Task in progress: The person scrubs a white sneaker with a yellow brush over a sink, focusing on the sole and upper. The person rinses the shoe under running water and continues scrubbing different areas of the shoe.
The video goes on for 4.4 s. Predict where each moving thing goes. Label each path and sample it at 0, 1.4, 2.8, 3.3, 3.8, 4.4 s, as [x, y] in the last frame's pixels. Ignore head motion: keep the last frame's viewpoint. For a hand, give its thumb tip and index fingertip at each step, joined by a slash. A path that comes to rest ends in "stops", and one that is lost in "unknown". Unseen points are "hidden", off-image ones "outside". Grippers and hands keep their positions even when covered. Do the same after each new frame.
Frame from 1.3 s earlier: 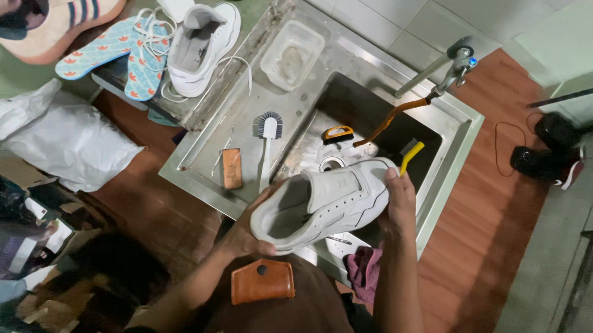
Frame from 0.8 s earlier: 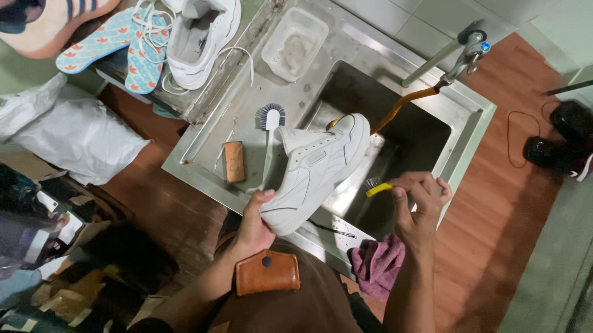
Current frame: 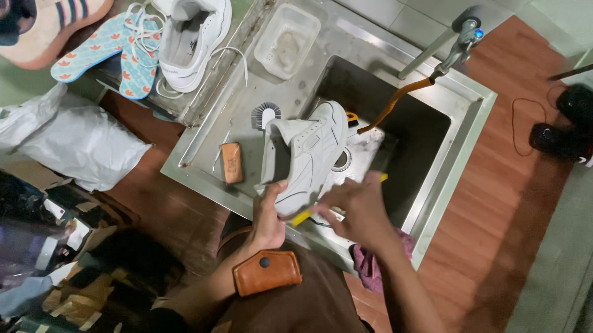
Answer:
white unlaced sneaker: [309, 159] [314, 160] [330, 179] [309, 168] [246, 138] [262, 140]
yellow brush: [310, 212] [344, 187] [347, 207] [400, 165] [265, 201] [285, 187]
left hand: [284, 181]/[288, 182] [279, 180]/[294, 176] [279, 197]/[300, 191] [258, 192]/[277, 178] [204, 176]/[212, 159] [228, 162]/[225, 143]
right hand: [311, 209]/[321, 215] [344, 185]/[349, 193] [355, 200]/[362, 208] [406, 164]/[404, 174] [265, 210]/[266, 204] [358, 132]/[386, 126]

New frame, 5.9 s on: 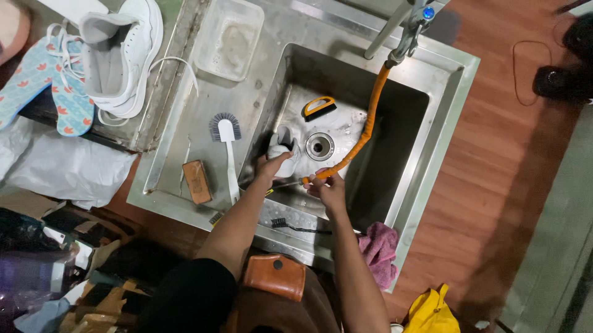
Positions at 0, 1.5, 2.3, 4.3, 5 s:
white unlaced sneaker: [282, 154] [279, 150] [291, 133] [198, 155] [111, 196]
yellow brush: [269, 191] [269, 191] [269, 191] [269, 191] [238, 209]
orange faucet hose: [367, 132] [372, 131] [353, 113] [345, 97] [345, 97]
left hand: [295, 152]/[276, 156] [296, 159]/[269, 159] [268, 146]/[270, 152] [199, 161]/[202, 148] [63, 200]/[90, 183]
right hand: [311, 175]/[316, 172] [310, 161]/[314, 160] [341, 157]/[339, 160] [340, 171]/[341, 158] [250, 217]/[245, 209]

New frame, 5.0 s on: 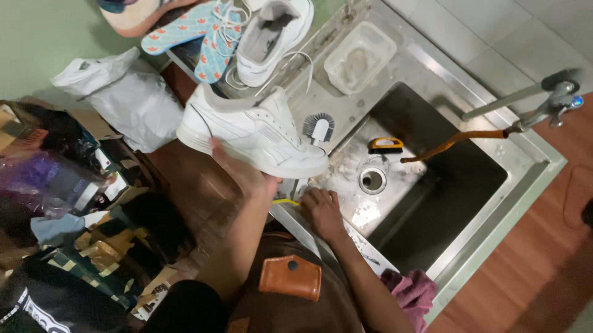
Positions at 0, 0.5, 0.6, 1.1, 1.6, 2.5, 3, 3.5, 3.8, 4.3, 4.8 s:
white unlaced sneaker: [250, 137] [286, 148] [294, 148] [300, 150] [302, 149] [311, 147] [314, 141] [322, 142] [314, 158] [321, 163] [320, 158]
yellow brush: [290, 202] [366, 181] [353, 184] [380, 184] [377, 190] [360, 190] [425, 207] [402, 197] [420, 219] [375, 215] [428, 219]
left hand: [231, 122]/[231, 120] [261, 148]/[267, 126] [272, 151]/[276, 128] [274, 147]/[279, 126] [275, 147]/[275, 123] [274, 135]/[283, 127] [269, 126]/[289, 118] [330, 159]/[333, 141] [324, 170]/[326, 153] [332, 177]/[335, 163] [330, 175]/[332, 158]
right hand: [306, 212]/[304, 203] [371, 184]/[370, 187] [360, 184]/[359, 189] [384, 182]/[382, 189] [383, 188]/[380, 193] [374, 185]/[372, 194] [439, 209]/[428, 211] [417, 204]/[406, 178] [427, 224]/[427, 220] [411, 212]/[411, 218] [439, 222]/[436, 229]

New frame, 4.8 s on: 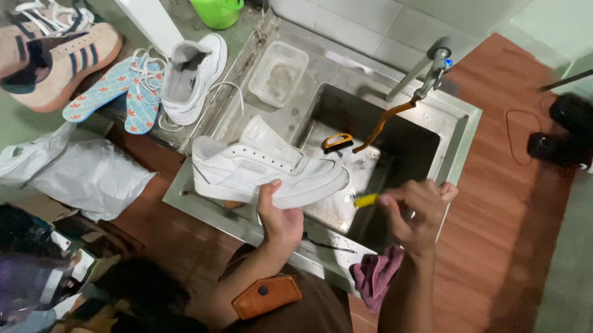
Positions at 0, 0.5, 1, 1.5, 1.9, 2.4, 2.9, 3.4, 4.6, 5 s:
white unlaced sneaker: [266, 174] [266, 181] [266, 181] [262, 180] [262, 180] [259, 186] [267, 178] stops
yellow brush: [372, 199] [346, 206] [346, 207] [344, 208] [340, 208] [353, 204] [361, 199] [365, 199] [368, 200] [352, 202]
left hand: [278, 187]/[279, 171] [285, 190]/[286, 175] [287, 191]/[286, 177] [294, 194]/[284, 179] [295, 194]/[281, 180] [297, 195]/[271, 179] [284, 190]/[279, 172] [286, 192]/[280, 169] [277, 194]/[280, 176] [276, 190]/[280, 173]
right hand: [373, 199]/[374, 206] [355, 197]/[360, 206] [353, 202]/[359, 212] [346, 204]/[352, 212] [346, 207]/[351, 213] [350, 204]/[354, 213] [360, 204]/[362, 210] [362, 201]/[365, 208] [366, 195]/[368, 203] [353, 199]/[354, 204]

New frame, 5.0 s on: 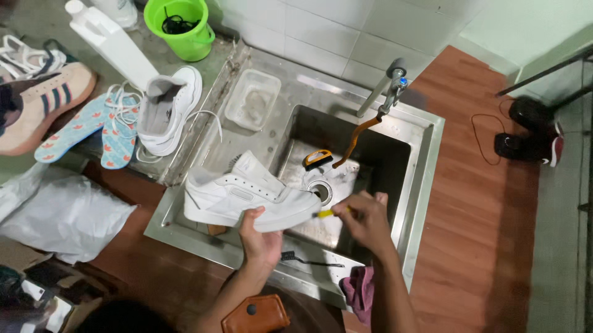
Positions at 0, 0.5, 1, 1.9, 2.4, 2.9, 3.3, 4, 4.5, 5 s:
white unlaced sneaker: [248, 199] [263, 204] [287, 219] [247, 212] [244, 209] [252, 222] [262, 230] [267, 234] [266, 232] [266, 229]
yellow brush: [332, 213] [353, 202] [355, 209] [272, 106] [250, 103] [317, 160] [304, 260] [311, 259] [305, 265] [313, 253]
left hand: [258, 207]/[261, 190] [254, 211]/[267, 198] [273, 247]/[293, 236] [262, 234]/[246, 213] [266, 237]/[252, 222] [268, 246]/[266, 221] [293, 258]/[288, 239] [298, 263]/[298, 251] [298, 262]/[294, 248] [297, 261]/[296, 244]
right hand: [332, 210]/[334, 215] [326, 235]/[334, 196] [324, 239]/[327, 209] [293, 134]/[285, 123] [267, 102]/[264, 106] [330, 165]/[320, 159] [304, 256]/[313, 260] [305, 266]/[318, 265] [305, 261]/[315, 265] [310, 253]/[315, 260]

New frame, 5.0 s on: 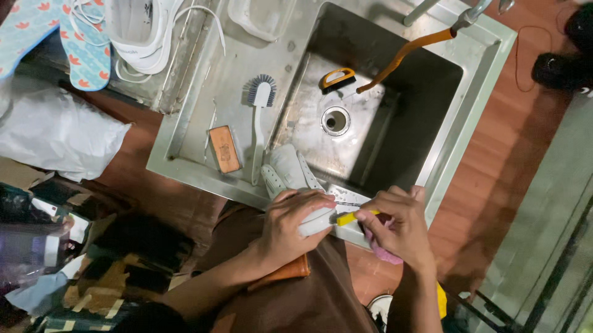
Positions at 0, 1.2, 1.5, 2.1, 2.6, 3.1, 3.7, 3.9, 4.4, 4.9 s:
white unlaced sneaker: [296, 185] [296, 192] [296, 191] [285, 194] [279, 196] [287, 187] [283, 192] [287, 199] [284, 201] [266, 203]
yellow brush: [354, 216] [346, 219] [334, 224] [320, 226] [306, 231] [306, 217] [299, 225] [316, 219] [301, 235] [310, 213]
left hand: [332, 222]/[333, 205] [326, 228]/[321, 199] [327, 228]/[322, 201] [312, 226]/[294, 213] [297, 231]/[274, 225] [296, 237]/[269, 226] [288, 238]/[263, 227] [298, 240]/[274, 233] [278, 255]/[271, 244] [251, 254]/[259, 238]
right hand: [352, 217]/[356, 222] [344, 221]/[351, 226] [332, 228]/[339, 228] [320, 224]/[319, 226] [302, 228]/[307, 243] [307, 224]/[308, 234] [293, 228]/[297, 237] [315, 221]/[319, 230] [297, 236]/[308, 243] [306, 214]/[309, 224]

